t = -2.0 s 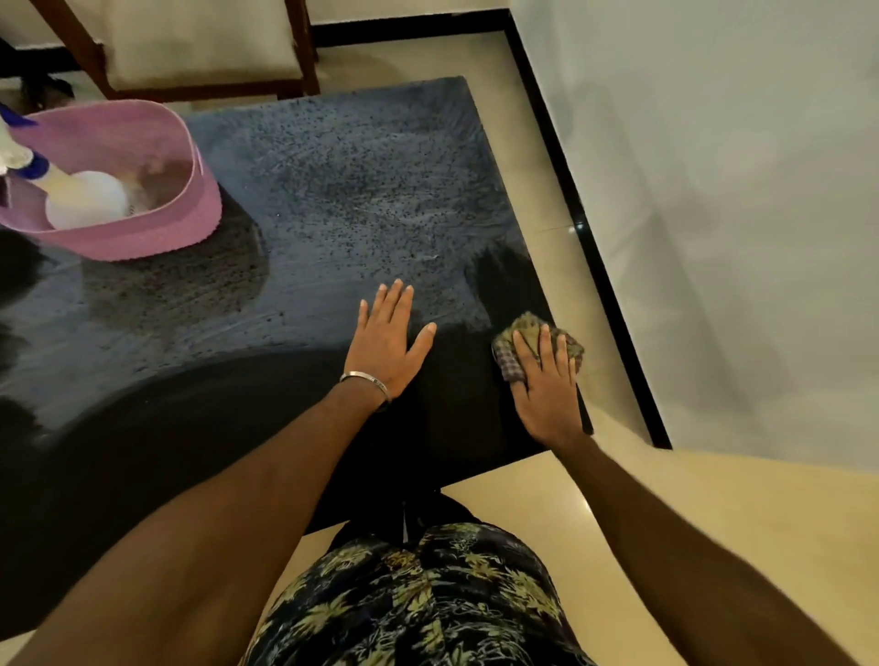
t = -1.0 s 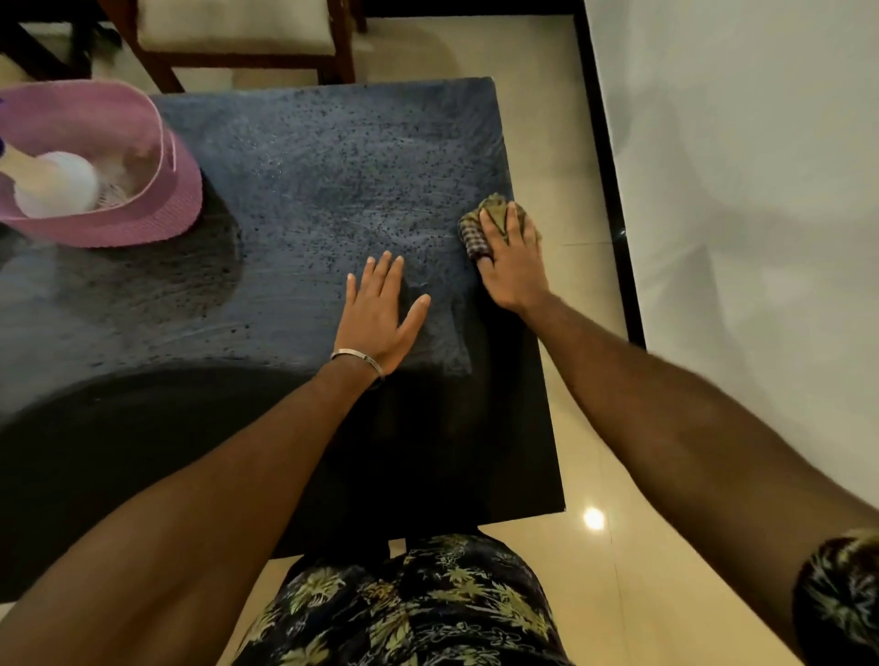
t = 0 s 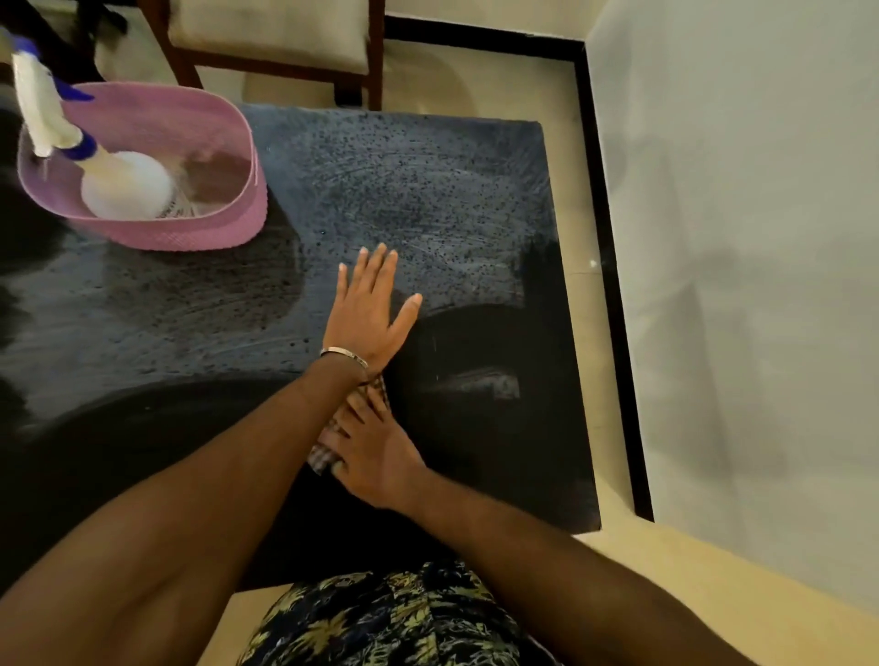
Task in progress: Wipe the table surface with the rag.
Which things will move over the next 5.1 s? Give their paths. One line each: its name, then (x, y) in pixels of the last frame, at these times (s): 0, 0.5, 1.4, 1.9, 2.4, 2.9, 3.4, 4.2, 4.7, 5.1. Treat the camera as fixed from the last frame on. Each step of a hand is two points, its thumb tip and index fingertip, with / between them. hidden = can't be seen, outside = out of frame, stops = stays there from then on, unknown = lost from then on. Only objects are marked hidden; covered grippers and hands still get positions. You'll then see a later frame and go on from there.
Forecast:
checkered rag: (350, 426) (449, 390) (532, 290) (531, 224) (428, 129) (522, 120) (536, 234) (422, 177) (395, 261) (505, 247)
left hand: (414, 295)/(389, 252) (419, 301)/(391, 261) (451, 235)/(423, 197) (452, 170)/(424, 137) (413, 137)/(384, 107) (412, 145)/(379, 113) (414, 174)/(383, 140) (360, 172)/(328, 140) (377, 200)/(345, 161) (361, 223)/(331, 182)
right hand: (336, 461)/(320, 424) (430, 431)/(425, 374) (512, 316)/(513, 276) (512, 244)/(517, 207) (403, 160)/(399, 112) (519, 139)/(524, 107) (524, 258)/(531, 221) (412, 207)/(400, 162) (376, 295)/(362, 245) (476, 266)/(492, 227)

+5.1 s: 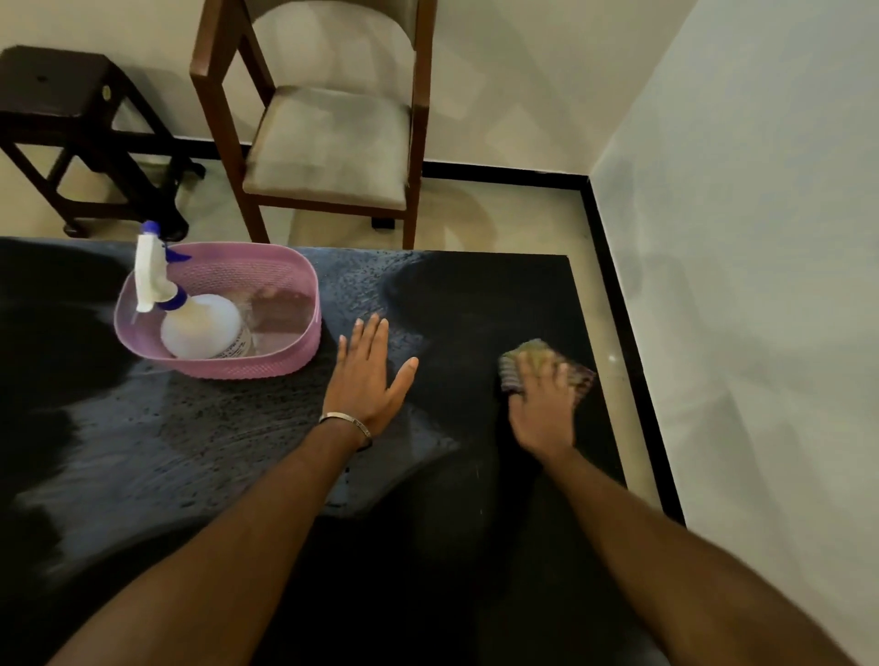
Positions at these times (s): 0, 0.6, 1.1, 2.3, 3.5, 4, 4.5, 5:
checkered rag: (544, 372) (572, 408) (540, 466) (3, 567) (447, 490) outside (317, 469) (37, 447)
left hand: (411, 359)/(382, 317) (395, 387)/(366, 344) (403, 430)/(376, 378) (14, 465)/(29, 404) outside/(3, 408) outside outside outside
right hand: (516, 391)/(530, 353) (536, 424)/(560, 386) (520, 499)/(525, 442) outside (413, 493)/(448, 461) outside (284, 486)/(325, 450) (19, 491)/(25, 428)

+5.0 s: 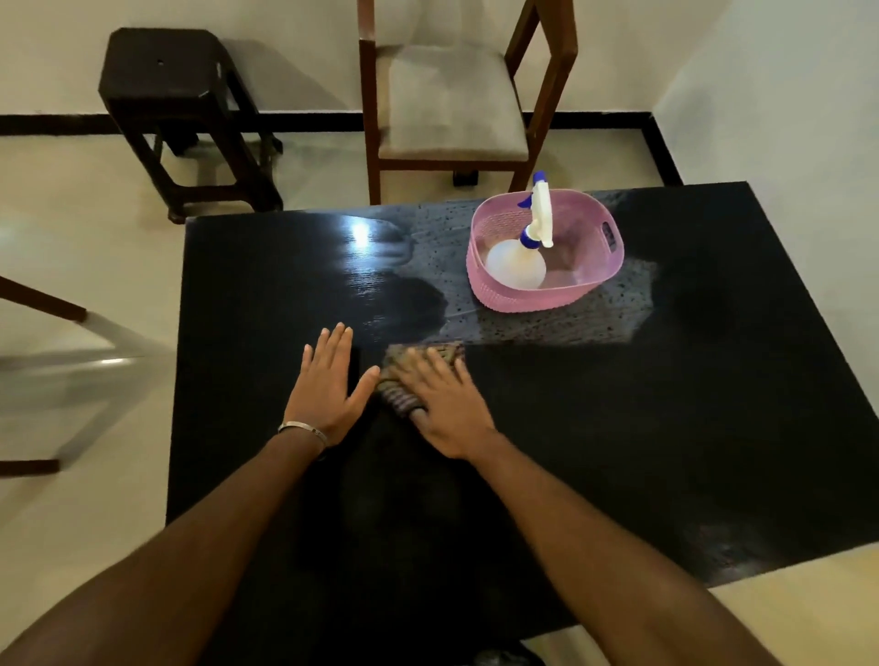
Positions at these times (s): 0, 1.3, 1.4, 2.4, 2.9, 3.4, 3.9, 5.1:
checkered rag: (419, 375) (539, 359) (482, 390) (601, 354) (636, 347) (510, 442) (816, 370) (511, 382)
left hand: (373, 368)/(346, 328) (432, 364)/(401, 324) (456, 361)/(422, 319) (569, 347)/(524, 311) (510, 359)/(471, 325) (501, 367)/(459, 329) (680, 374)/(632, 332) (488, 357)/(447, 322)
right hand: (420, 409)/(402, 362) (515, 388)/(518, 346) (463, 427)/(453, 379) (603, 389)/(578, 348) (612, 380)/(607, 340) (513, 484)/(486, 434) (789, 385)/(801, 357) (487, 415)/(479, 370)

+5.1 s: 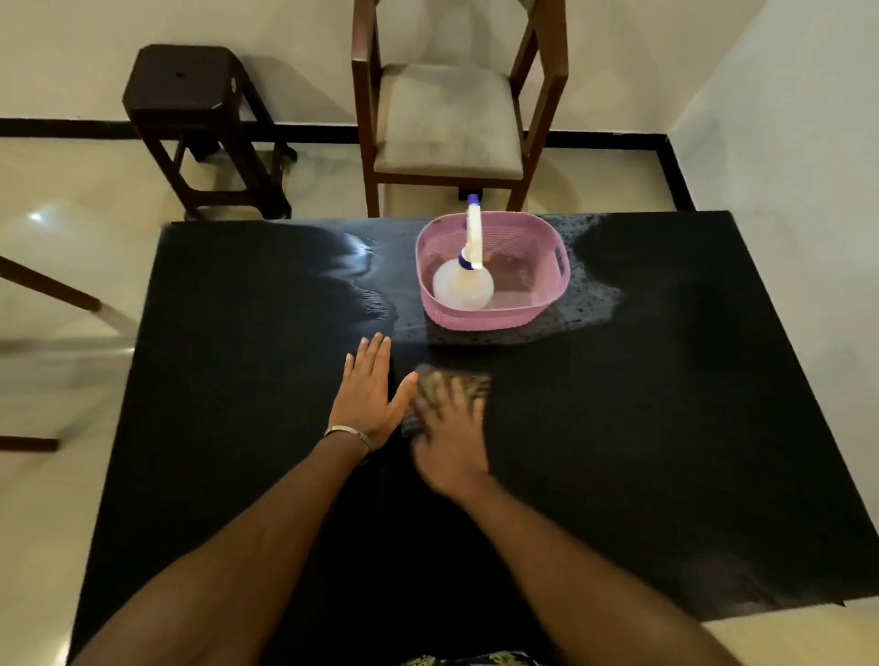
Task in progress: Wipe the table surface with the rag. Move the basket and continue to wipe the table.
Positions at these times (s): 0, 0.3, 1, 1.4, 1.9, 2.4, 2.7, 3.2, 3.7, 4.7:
checkered rag: (445, 400) (363, 438) (502, 411) (501, 416) (501, 416) (501, 416) (501, 416) (501, 416) (501, 416) (505, 391)
pink plastic basket with spray bottle: (490, 271) (490, 271) (490, 271) (490, 270) (485, 271) (365, 270) (266, 294) (207, 322) (194, 322) (194, 322)
left hand: (412, 373)/(384, 336) (375, 344)/(352, 313) (416, 329)/(392, 301) (428, 277)/(419, 283) (424, 293)/(429, 294) (302, 303)/(305, 302) (200, 334)/(211, 334) (145, 376)/(160, 369) (183, 400)/(185, 400) (423, 330)/(411, 301)
right hand: (418, 431)/(417, 385) (355, 485)/(339, 432) (499, 426)/(491, 395) (551, 286)/(542, 288) (531, 304)/(526, 289) (419, 295)/(411, 283) (325, 317)/(312, 299) (269, 337)/(261, 321) (286, 318)/(313, 320) (470, 412)/(472, 370)

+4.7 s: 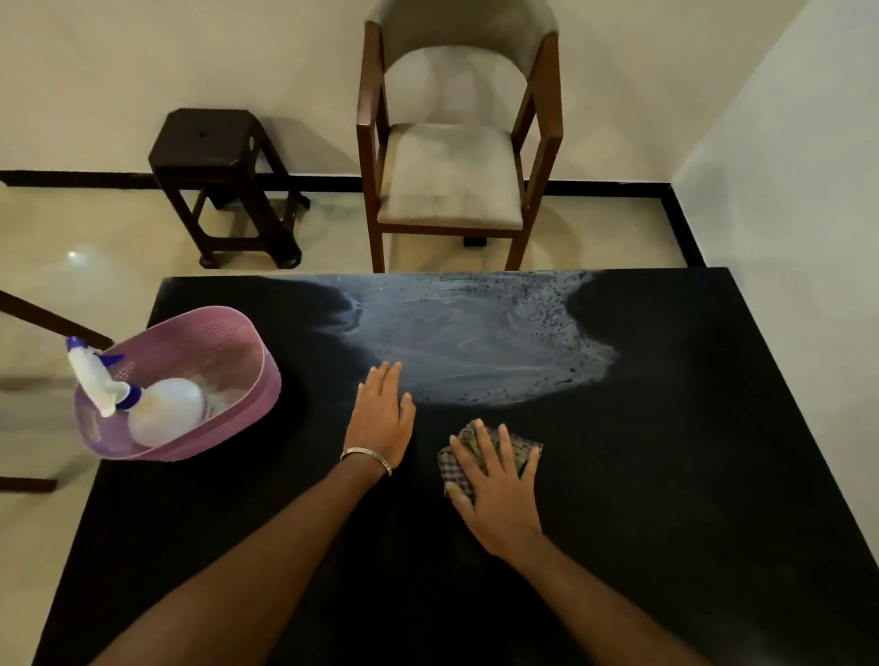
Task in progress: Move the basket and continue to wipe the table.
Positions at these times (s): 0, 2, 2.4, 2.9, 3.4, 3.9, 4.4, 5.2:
checkered rag: (488, 459) (364, 281) (412, 268) (486, 303) (565, 340) (329, 414) (546, 355) (699, 347)
left hand: (404, 392)/(394, 361) (319, 258)/(305, 243) (295, 245)/(279, 234) (282, 235)/(267, 225) (346, 287)/(331, 272) (348, 312)/(334, 291) (406, 343)/(389, 314) (484, 337)/(457, 302)
right hand: (451, 481)/(455, 434) (340, 302)/(341, 273) (384, 275)/(391, 257) (243, 309)/(247, 274) (535, 343)/(552, 318) (312, 451)/(302, 416) (513, 361)/(524, 333) (668, 339)/(687, 323)

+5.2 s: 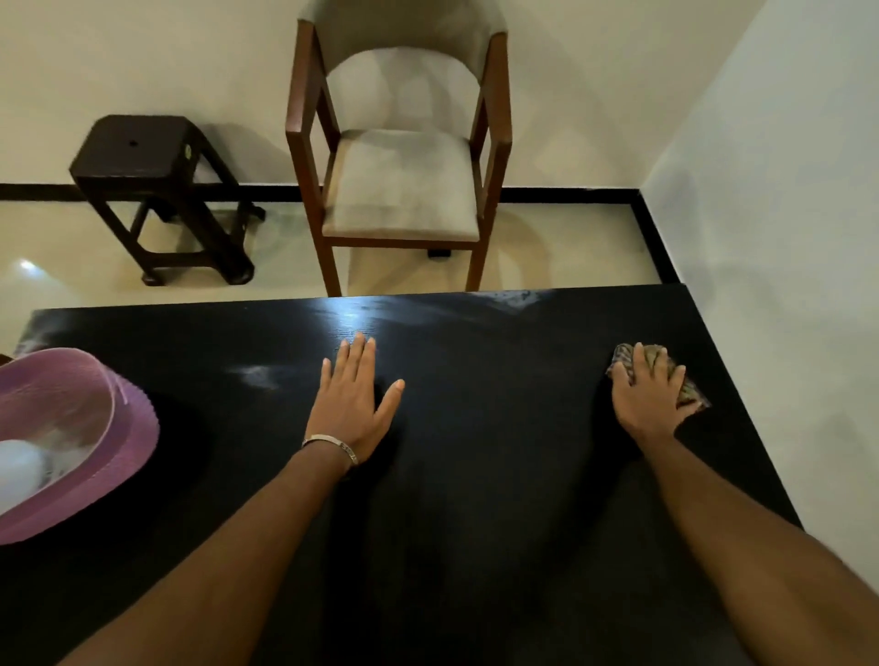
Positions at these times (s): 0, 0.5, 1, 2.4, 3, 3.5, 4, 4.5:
checkered rag: (654, 376) (419, 317) (589, 304) hidden (453, 350) (418, 428) (465, 498) (497, 596)
left hand: (397, 379)/(369, 336) (394, 343)/(363, 305) (369, 353)/(339, 320) (221, 338)/(192, 309) (236, 378)/(211, 346) (286, 388)/(265, 354) (290, 427)/(270, 385) (287, 487)/(261, 434)
right hand: (619, 368)/(641, 348) (392, 335)/(389, 306) (553, 304)/(568, 285) (169, 436)/(182, 386) (415, 348)/(443, 322) (389, 456)/(393, 409) (421, 509)/(451, 466) (454, 630)/(467, 564)

